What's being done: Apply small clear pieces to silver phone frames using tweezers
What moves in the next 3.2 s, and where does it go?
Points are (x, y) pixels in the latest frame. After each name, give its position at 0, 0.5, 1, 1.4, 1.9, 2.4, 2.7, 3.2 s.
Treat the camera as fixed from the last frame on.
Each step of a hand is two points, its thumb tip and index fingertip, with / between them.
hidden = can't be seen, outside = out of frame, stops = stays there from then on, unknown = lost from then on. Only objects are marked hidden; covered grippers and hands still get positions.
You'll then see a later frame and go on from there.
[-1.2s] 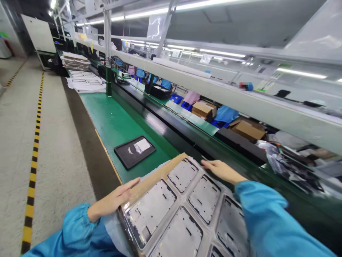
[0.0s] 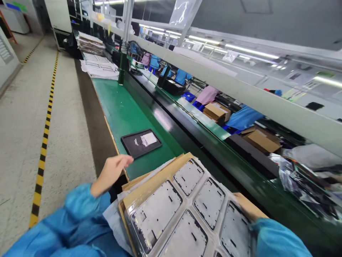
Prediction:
left hand: (129, 157)/(134, 160) (139, 143)/(136, 140) (139, 144)/(137, 142) (139, 144)/(137, 143) (138, 141)/(137, 140) (139, 141)/(137, 140) (139, 140)/(137, 139) (145, 153)/(145, 155)
right hand: (221, 192)/(227, 205) (225, 194)/(227, 203) (226, 194)/(227, 202) (229, 196)/(229, 201) (229, 196)/(229, 202) (229, 197)/(228, 202) (228, 196)/(226, 201) (229, 193)/(229, 203)

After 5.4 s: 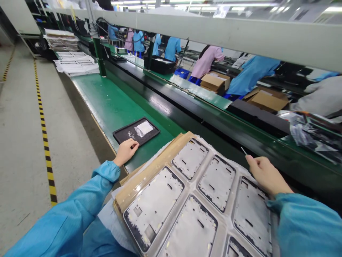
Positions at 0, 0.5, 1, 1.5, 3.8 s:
small clear piece: hidden (139, 145) (139, 143) (138, 144) (206, 195)
left hand: (138, 144)/(139, 147) (138, 144)/(139, 147) (137, 143)/(138, 147) (138, 143)/(137, 147) (213, 202)/(208, 194)

